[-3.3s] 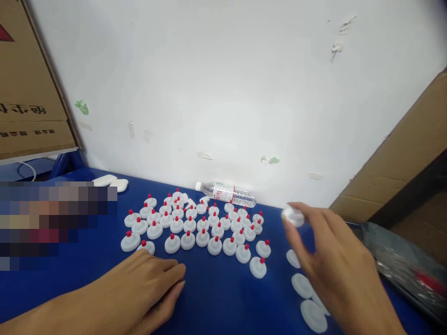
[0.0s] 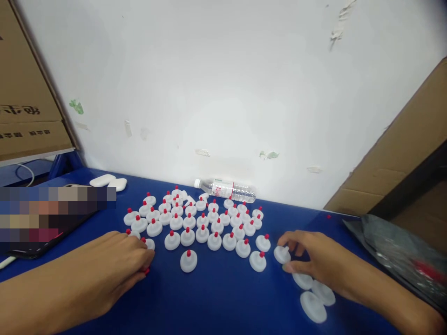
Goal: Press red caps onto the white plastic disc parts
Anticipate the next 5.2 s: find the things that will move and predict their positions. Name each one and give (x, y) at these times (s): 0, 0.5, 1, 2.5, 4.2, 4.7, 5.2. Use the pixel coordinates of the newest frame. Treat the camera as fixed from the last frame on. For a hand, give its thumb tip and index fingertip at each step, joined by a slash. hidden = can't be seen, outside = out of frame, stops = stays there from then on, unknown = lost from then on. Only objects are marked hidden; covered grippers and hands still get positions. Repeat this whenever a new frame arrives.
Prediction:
white plastic disc: (282, 254) (282, 230) (240, 267) (209, 308) (222, 266) stops
white plastic disc: (320, 271) (320, 271) (320, 271) (320, 271) (320, 271) (320, 271) (306, 256)
small red cap: hidden hidden hidden (192, 304) (224, 258) stops
small red cap: hidden hidden hidden hidden hidden (140, 288) (148, 277)
left hand: (140, 263)/(136, 280) (143, 271)/(140, 291) (174, 281)/(190, 285) (187, 298)/(187, 315) unknown
right hand: (290, 260)/(279, 248) (283, 232)/(281, 227) (234, 284)/(234, 255) (205, 325)/(205, 284) (331, 258)/(308, 245) (341, 277)/(311, 260) (310, 263)/(296, 255)

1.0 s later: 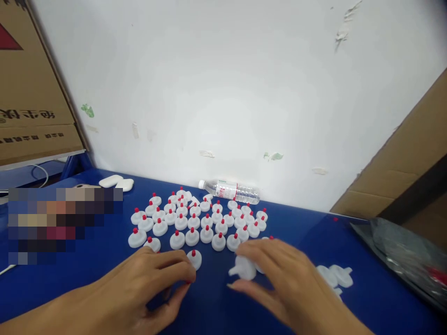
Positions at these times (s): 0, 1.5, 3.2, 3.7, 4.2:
white plastic disc: (244, 268) (213, 308) (226, 268) stops
white plastic disc: (327, 275) (327, 275) (327, 275) (327, 275) (310, 260)
small red cap: hidden (195, 305) (227, 260) stops
small red cap: hidden hidden hidden (144, 287) (152, 277)
left hand: (178, 281)/(194, 285) (191, 298)/(191, 315) unknown
right hand: (237, 286)/(237, 257) (209, 324)/(208, 285) (336, 262)/(313, 249) (347, 282)/(315, 264) (315, 267)/(300, 259)

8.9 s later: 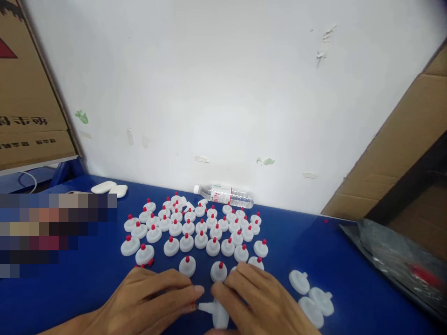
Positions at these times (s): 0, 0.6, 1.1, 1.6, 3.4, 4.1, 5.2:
white plastic disc: (219, 312) (212, 298) (203, 314) (203, 317) (200, 288) stops
white plastic disc: (299, 282) (299, 282) (299, 282) (299, 282) (274, 230) (216, 302) (209, 318)
small red cap: (195, 304) (193, 298) (188, 302) hidden (199, 283) stops
small red cap: hidden hidden hidden hidden (167, 248) (196, 304) (192, 308)
left hand: (180, 305)/(198, 295) (188, 303)/(204, 297) (186, 303)/(187, 323) (186, 313)/(204, 304) (165, 250)/(163, 259) (194, 304)/(203, 307) (180, 302)/(198, 300)
right hand: outside/(217, 293) (203, 315)/(208, 279) outside/(198, 288) (191, 333)/(199, 286) (271, 229)/(270, 222) (210, 308)/(209, 276) (216, 334)/(203, 290)

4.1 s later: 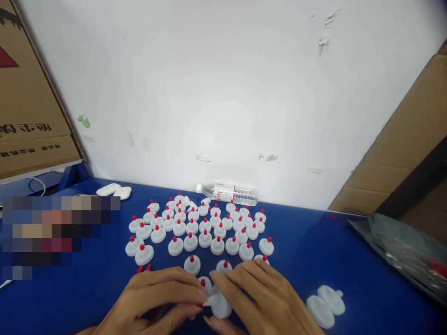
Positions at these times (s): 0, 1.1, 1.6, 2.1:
white plastic disc: (220, 302) (214, 319) (197, 315) (182, 312)
small red cap: (200, 304) (196, 309) (182, 306) (168, 304)
left hand: (199, 304)/(207, 308) (183, 303)/(202, 300) unknown
right hand: (214, 310)/(213, 276) outside/(207, 290) unknown

